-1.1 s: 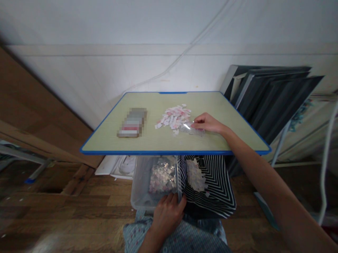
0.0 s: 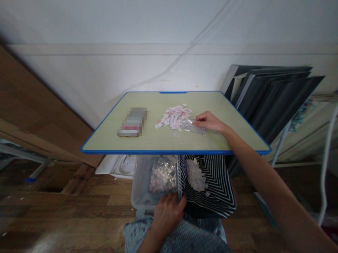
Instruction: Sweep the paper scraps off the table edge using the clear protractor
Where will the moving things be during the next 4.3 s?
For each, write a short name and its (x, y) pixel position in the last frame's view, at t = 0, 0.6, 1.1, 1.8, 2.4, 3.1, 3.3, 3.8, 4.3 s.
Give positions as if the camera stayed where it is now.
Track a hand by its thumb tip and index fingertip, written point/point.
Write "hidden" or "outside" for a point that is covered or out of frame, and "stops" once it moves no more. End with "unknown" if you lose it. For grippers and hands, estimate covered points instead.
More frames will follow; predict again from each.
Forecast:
clear plastic protractor: (194, 128) (196, 127) (206, 130) (213, 137) (213, 138) (209, 141) (208, 140) (202, 142) (211, 131)
small bunch of white paper scraps: (184, 129) (185, 131) (194, 136) (196, 144) (197, 148) (193, 150) (193, 150) hidden hidden
right hand: (192, 124)/(203, 127) (193, 125)/(203, 128) (202, 128)/(213, 129) (210, 136)/(219, 136) (209, 136)/(220, 135) (206, 139)/(217, 137) (206, 137)/(216, 136) (200, 141)/(211, 138) (209, 129)/(220, 133)

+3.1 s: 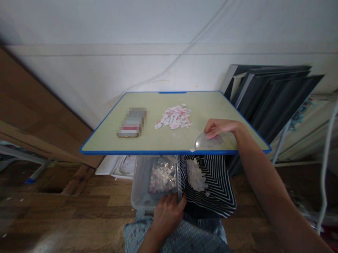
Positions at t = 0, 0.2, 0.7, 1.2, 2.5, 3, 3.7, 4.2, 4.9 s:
clear plastic protractor: (209, 141) (208, 140) (201, 142) (210, 130) (163, 139) (161, 144) (160, 144) (159, 147) (158, 147)
right hand: (206, 139)/(216, 137) (206, 137)/(216, 136) (200, 141)/(210, 138) (208, 129)/(219, 133) (164, 136)/(174, 134) (161, 142)/(172, 139) (158, 141)/(169, 140) (157, 148)/(169, 146) (155, 148)/(167, 147)

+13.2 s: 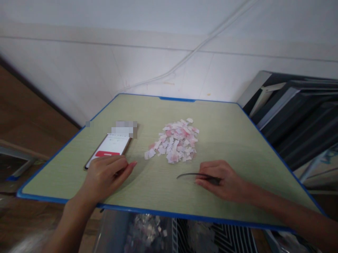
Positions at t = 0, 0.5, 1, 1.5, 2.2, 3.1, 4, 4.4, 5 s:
clear plastic protractor: (198, 178) (206, 169) (188, 180) (194, 175) (218, 194) (207, 160) (187, 177) (157, 184) (155, 186)
white paper scrap: hidden (181, 165) (170, 177) (172, 177) (203, 217) hidden hidden hidden hidden
small bunch of translucent pinkish scraps: hidden (183, 168) (165, 185) (165, 185) (165, 185) (165, 185) (165, 185) (150, 199) (149, 201)
right hand: (197, 177)/(209, 187) (206, 167)/(222, 176) (189, 182)/(199, 191) (193, 177)/(203, 187) (216, 198)/(234, 197) (204, 160)/(219, 166) (186, 177)/(197, 184) (160, 188)/(168, 193) (156, 187)/(167, 189)

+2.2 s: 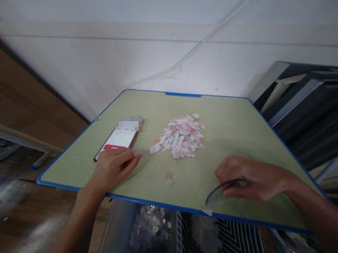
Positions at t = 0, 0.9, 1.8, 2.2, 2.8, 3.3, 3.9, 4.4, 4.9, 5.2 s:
clear plastic protractor: (224, 190) (213, 156) (192, 172) (162, 178) (160, 180) (161, 183) (161, 181) (160, 181) (159, 189) (160, 184)
small bunch of translucent pinkish scraps: (170, 179) (170, 179) (170, 179) (155, 192) (154, 194) (155, 193) (155, 195) stops
right hand: (221, 195)/(241, 194) (210, 156)/(226, 162) (191, 172)/(202, 179) (164, 181)/(173, 186) (161, 180)/(172, 183) (161, 183)/(174, 185) (164, 182)/(174, 184) (162, 183)/(173, 187) (157, 192)/(170, 194) (158, 184)/(173, 187)

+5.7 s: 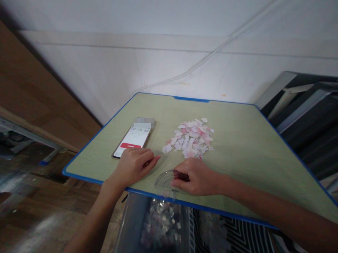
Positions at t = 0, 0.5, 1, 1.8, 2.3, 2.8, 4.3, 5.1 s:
clear plastic protractor: (171, 181) (167, 188) (168, 189) hidden hidden hidden (220, 152) (219, 161)
pink and white paper scrap: hidden hidden hidden (200, 157) (200, 157) (200, 157) (201, 157) (200, 171)
right hand: (174, 184)/(184, 187) (167, 192)/(183, 192) (167, 191)/(182, 191) (199, 244)/(192, 234) (202, 248)/(198, 236) (201, 222)/(196, 223) (216, 150)/(217, 154) (215, 160)/(219, 166)

